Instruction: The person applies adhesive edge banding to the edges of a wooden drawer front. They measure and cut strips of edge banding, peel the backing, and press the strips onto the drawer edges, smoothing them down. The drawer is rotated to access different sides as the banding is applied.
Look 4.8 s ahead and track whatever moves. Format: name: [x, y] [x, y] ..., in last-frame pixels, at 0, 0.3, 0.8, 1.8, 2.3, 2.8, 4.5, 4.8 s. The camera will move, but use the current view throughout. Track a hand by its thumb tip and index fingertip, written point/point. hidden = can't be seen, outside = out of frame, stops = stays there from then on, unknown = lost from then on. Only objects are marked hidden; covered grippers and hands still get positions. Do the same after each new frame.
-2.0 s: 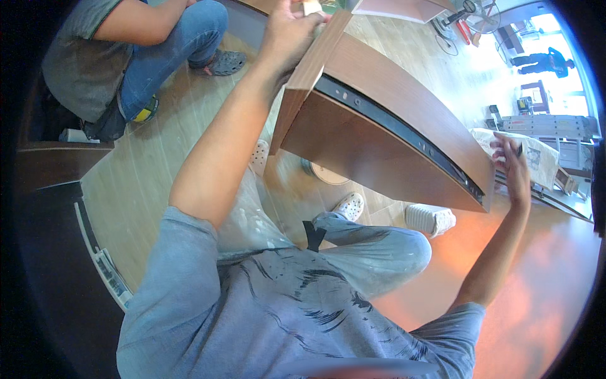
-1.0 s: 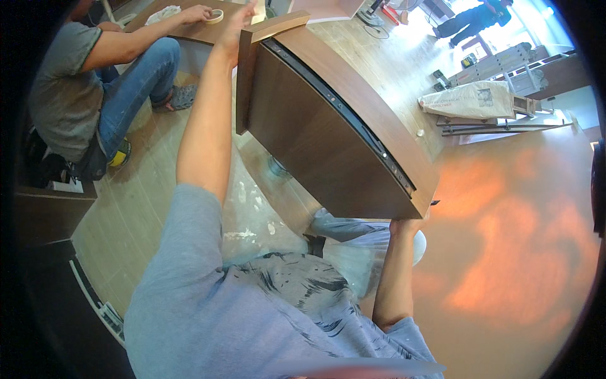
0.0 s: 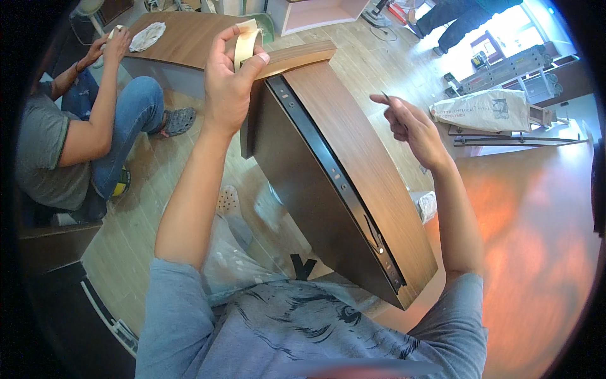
wooden drawer with metal slide rail: [333, 175] [333, 168] [324, 152] [322, 161] [321, 161] [323, 161] [327, 167] [328, 169]
small metal blade: [385, 97] [361, 68] [345, 76] [342, 66] [340, 64] [342, 64] [347, 73] [345, 70]
left hand: [263, 52]/[245, 29] [264, 52]/[243, 30] [262, 52]/[251, 26] [266, 46]/[258, 23] [265, 49]/[259, 25] [268, 46]/[259, 22] [267, 52]/[260, 25] [266, 53]/[259, 27]
right hand: [397, 99]/[376, 100] [367, 70]/[351, 77] [354, 80]/[340, 75] [345, 74]/[340, 66] [344, 71]/[341, 65] [347, 73]/[340, 63] [353, 76]/[344, 66] [355, 72]/[350, 71]

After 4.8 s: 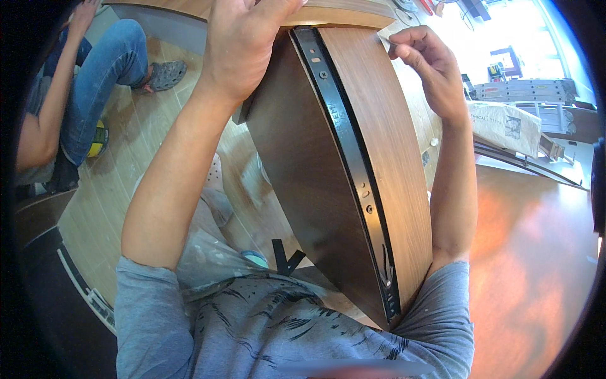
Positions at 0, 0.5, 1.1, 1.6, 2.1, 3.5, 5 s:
small metal blade: [386, 42] [381, 33] [378, 29] [378, 31] [382, 42] [390, 68] [379, 35]
right hand: [400, 48]/[391, 44] [389, 36]/[387, 40] [382, 25]/[377, 38] [381, 26]/[379, 42] [387, 46]/[380, 46] [395, 71]/[387, 71] [381, 31]/[381, 50]

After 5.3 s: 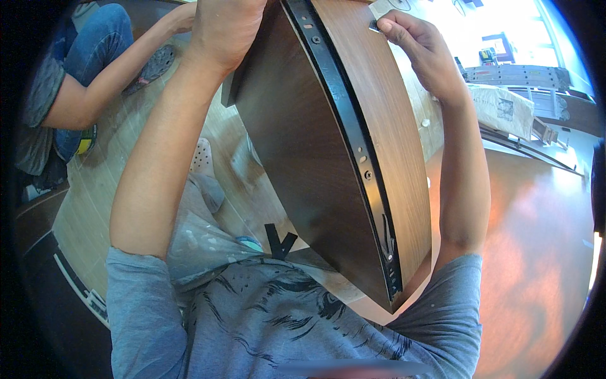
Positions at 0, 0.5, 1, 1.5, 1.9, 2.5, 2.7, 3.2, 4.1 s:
wooden drawer with metal slide rail: [342, 137] [342, 139] [342, 138] [343, 140] [343, 143] [342, 150] [340, 146] [327, 147] [322, 129]
small metal blade: [375, 26] [365, 9] [366, 10] [374, 30] [387, 59] [401, 110] [404, 128] [414, 185] [424, 256]
right hand: [379, 30]/[373, 35] [372, 5]/[367, 23] [373, 7]/[363, 21] [379, 31]/[376, 40] [391, 57]/[392, 66] [407, 109]/[403, 113] [412, 127]/[408, 131] [421, 186]/[414, 183] [433, 255]/[423, 255]

